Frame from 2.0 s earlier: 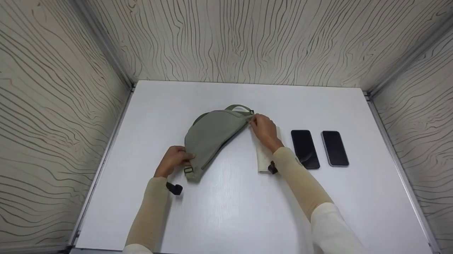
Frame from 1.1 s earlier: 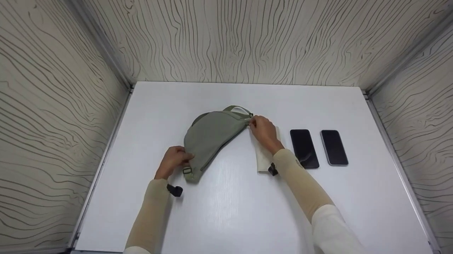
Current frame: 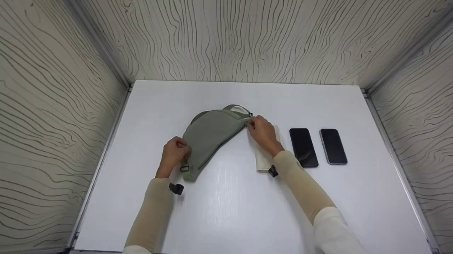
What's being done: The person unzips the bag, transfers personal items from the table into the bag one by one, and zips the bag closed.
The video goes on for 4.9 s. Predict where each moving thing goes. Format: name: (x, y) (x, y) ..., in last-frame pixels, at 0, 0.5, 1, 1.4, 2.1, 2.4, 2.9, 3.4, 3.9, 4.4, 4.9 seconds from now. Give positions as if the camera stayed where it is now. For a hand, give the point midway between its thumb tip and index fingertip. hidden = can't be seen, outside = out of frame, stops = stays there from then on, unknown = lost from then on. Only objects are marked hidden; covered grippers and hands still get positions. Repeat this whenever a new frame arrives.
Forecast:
left hand: (193, 152) (198, 148) (205, 144) (211, 143) (217, 144) (220, 146) (220, 150) (219, 151) (218, 152) (220, 151) (219, 149)
right hand: (254, 131) (252, 133) (249, 135) (246, 137) (238, 144) (237, 146) (235, 146) (234, 148) stops

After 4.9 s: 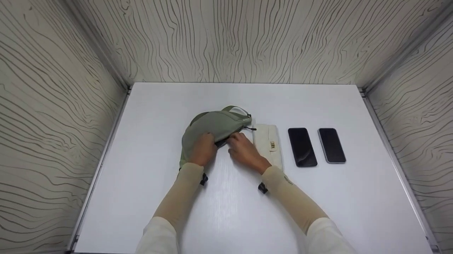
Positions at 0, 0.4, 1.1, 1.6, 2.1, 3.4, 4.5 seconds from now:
left hand: (218, 150) (218, 148) (219, 150) (219, 150) (217, 146) (209, 130) (213, 132)

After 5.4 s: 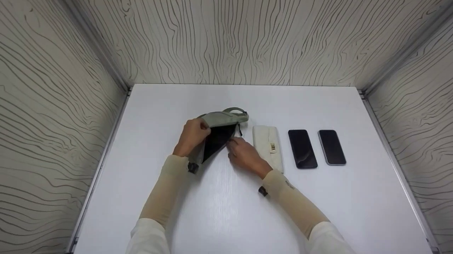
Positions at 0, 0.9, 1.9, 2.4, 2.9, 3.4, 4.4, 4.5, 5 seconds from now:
right hand: (234, 152) (238, 146) (248, 136) (255, 133) (262, 131) (268, 128) (272, 133) (272, 134) (273, 138)

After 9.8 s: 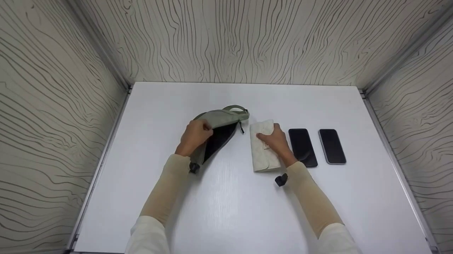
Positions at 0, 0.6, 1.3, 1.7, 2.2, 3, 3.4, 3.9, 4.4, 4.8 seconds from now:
cream quilted wallet: (265, 146) (265, 145) (264, 144) (264, 144) (263, 143) (259, 143) (258, 144) (256, 145) (253, 146) (251, 148)
right hand: (270, 135) (271, 134) (271, 133) (271, 132) (270, 131) (266, 131) (264, 131) (261, 132) (258, 135) (255, 138)

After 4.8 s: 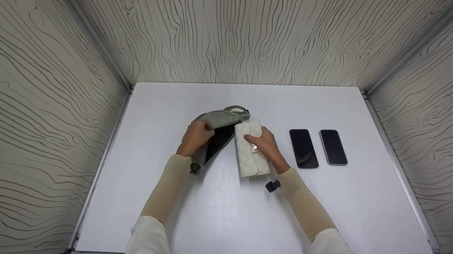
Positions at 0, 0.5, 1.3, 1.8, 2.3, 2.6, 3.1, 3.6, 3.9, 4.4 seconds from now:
cream quilted wallet: (252, 149) (249, 150) (244, 151) (241, 151) (238, 151) (236, 151) (234, 151) (233, 150) stops
right hand: (255, 138) (252, 140) (247, 142) (243, 142) (238, 143) (236, 143) (233, 143) (230, 143) (230, 142) (237, 135)

